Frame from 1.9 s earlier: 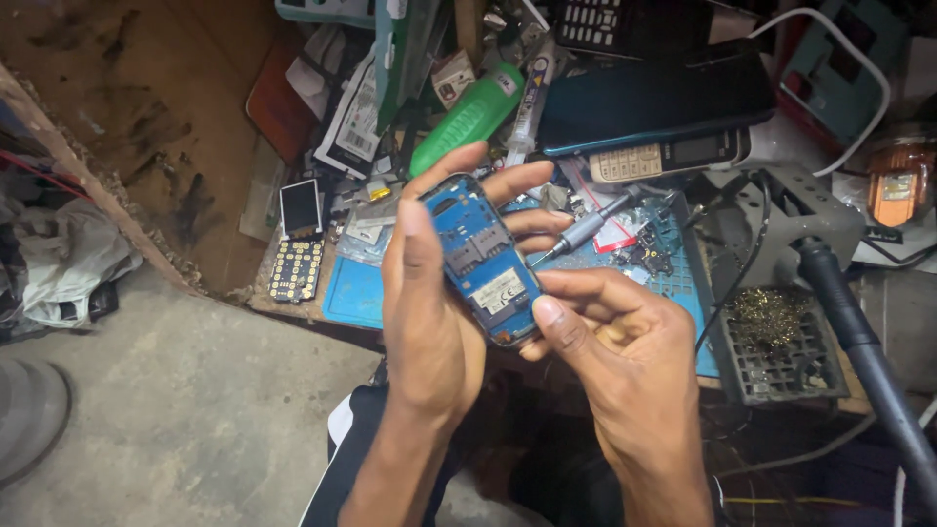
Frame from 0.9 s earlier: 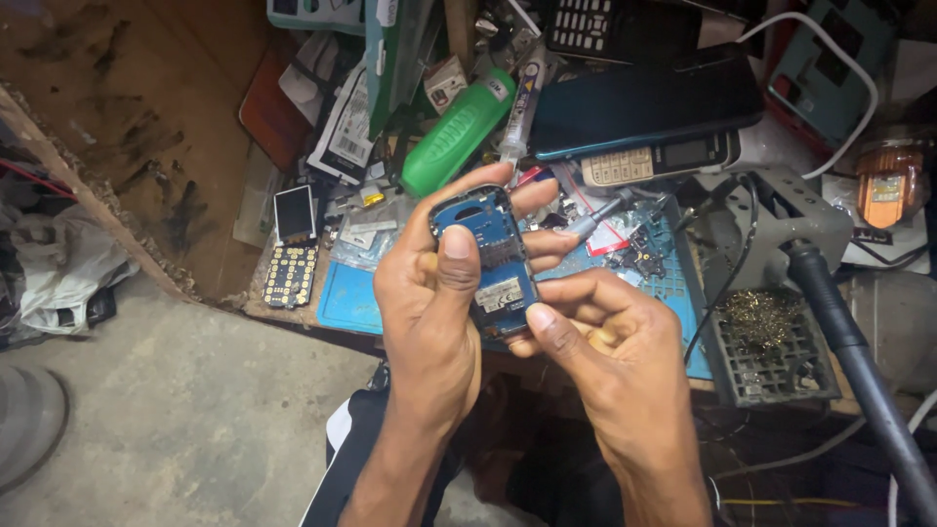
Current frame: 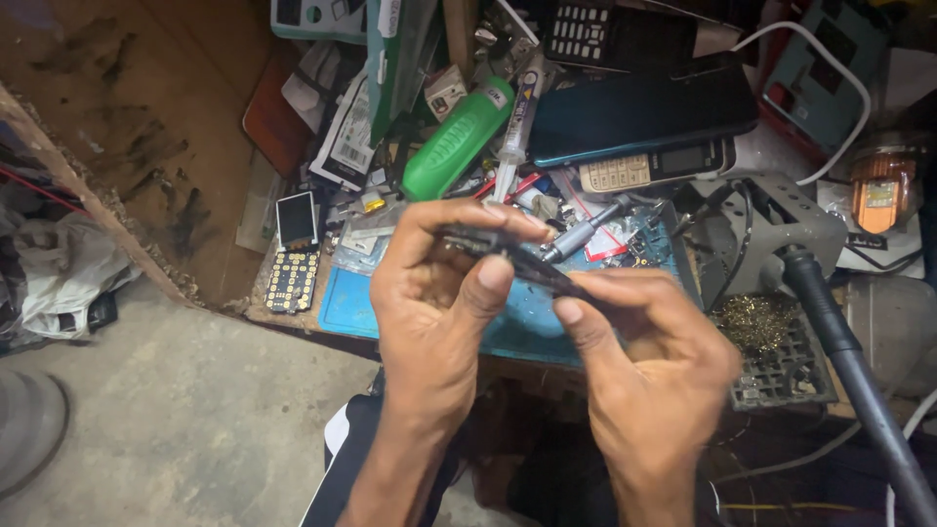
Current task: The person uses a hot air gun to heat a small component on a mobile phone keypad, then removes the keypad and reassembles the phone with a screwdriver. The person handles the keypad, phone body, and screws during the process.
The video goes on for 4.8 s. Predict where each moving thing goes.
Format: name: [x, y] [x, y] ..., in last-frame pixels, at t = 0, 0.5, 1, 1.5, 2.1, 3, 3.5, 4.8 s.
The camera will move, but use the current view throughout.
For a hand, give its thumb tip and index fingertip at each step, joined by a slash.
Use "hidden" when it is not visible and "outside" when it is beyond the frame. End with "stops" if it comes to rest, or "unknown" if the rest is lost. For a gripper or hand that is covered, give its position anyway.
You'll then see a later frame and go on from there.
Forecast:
small keypad phone with exposed blue circuit board: [515, 263] [556, 284] [547, 275] [516, 260] [497, 256] [567, 337] [565, 344] [481, 371]
left hand: [508, 262]/[499, 222] [494, 352]/[515, 226] [483, 340]/[504, 224] [463, 224]/[477, 200] [443, 225]/[451, 213] [579, 320]/[590, 231] [582, 323]/[597, 240] [458, 401]/[449, 362]
right hand: [562, 299]/[578, 275] [611, 288]/[636, 290] [598, 296]/[671, 273] [570, 288]/[580, 252] [546, 313]/[562, 256] [598, 304]/[608, 264] [600, 311]/[611, 280] [583, 302]/[582, 282]

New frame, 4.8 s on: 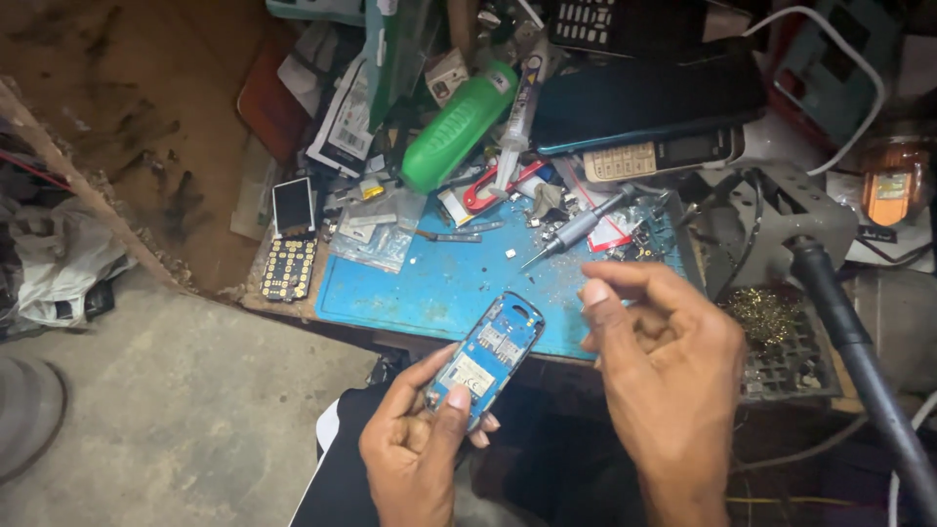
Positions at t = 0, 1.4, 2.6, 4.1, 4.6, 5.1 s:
small keypad phone with exposed blue circuit board: [485, 360] [489, 354] [491, 350] [505, 332] stops
silver precision screwdriver: [580, 227] [580, 227] [580, 227] hidden [642, 268] [572, 279]
left hand: [462, 390]/[453, 351] [486, 402]/[445, 343] [495, 401]/[444, 343] [518, 392]/[443, 322] [504, 272]/[481, 200] [566, 233]/[560, 222]
right hand: [590, 290]/[589, 270] [550, 257]/[547, 219] [540, 256]/[546, 232] [667, 216]/[669, 210] [587, 259]/[613, 208] [545, 284]/[587, 229]

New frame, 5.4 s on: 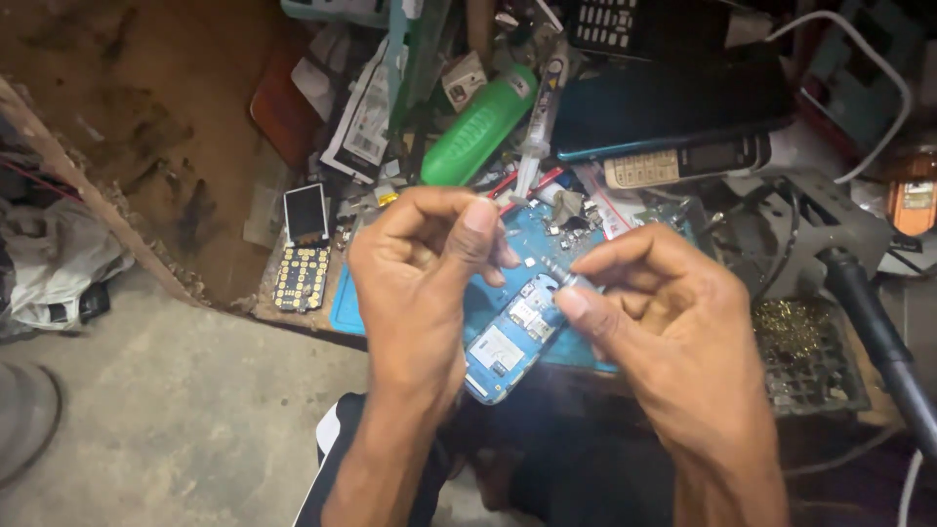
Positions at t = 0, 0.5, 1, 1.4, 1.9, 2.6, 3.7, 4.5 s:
silver precision screwdriver: [583, 285] [607, 252] [668, 249] [663, 251] [660, 241] [696, 243] [713, 248] [596, 276]
tiny screw: hidden [502, 261] hidden hidden hidden hidden [479, 242] [478, 243]
left hand: [487, 201]/[495, 199] [492, 243]/[514, 222] [491, 303]/[495, 249] [488, 307]/[494, 247] [530, 285]/[511, 254] [679, 395]/[668, 386] [463, 248]/[479, 238] [473, 250]/[488, 243]
right hand: [564, 299]/[579, 270] [634, 257]/[639, 229] [716, 245]/[717, 219] [712, 244]/[710, 222] [695, 244]/[710, 226] [723, 247]/[741, 236] [720, 258]/[728, 235] [576, 281]/[597, 264]

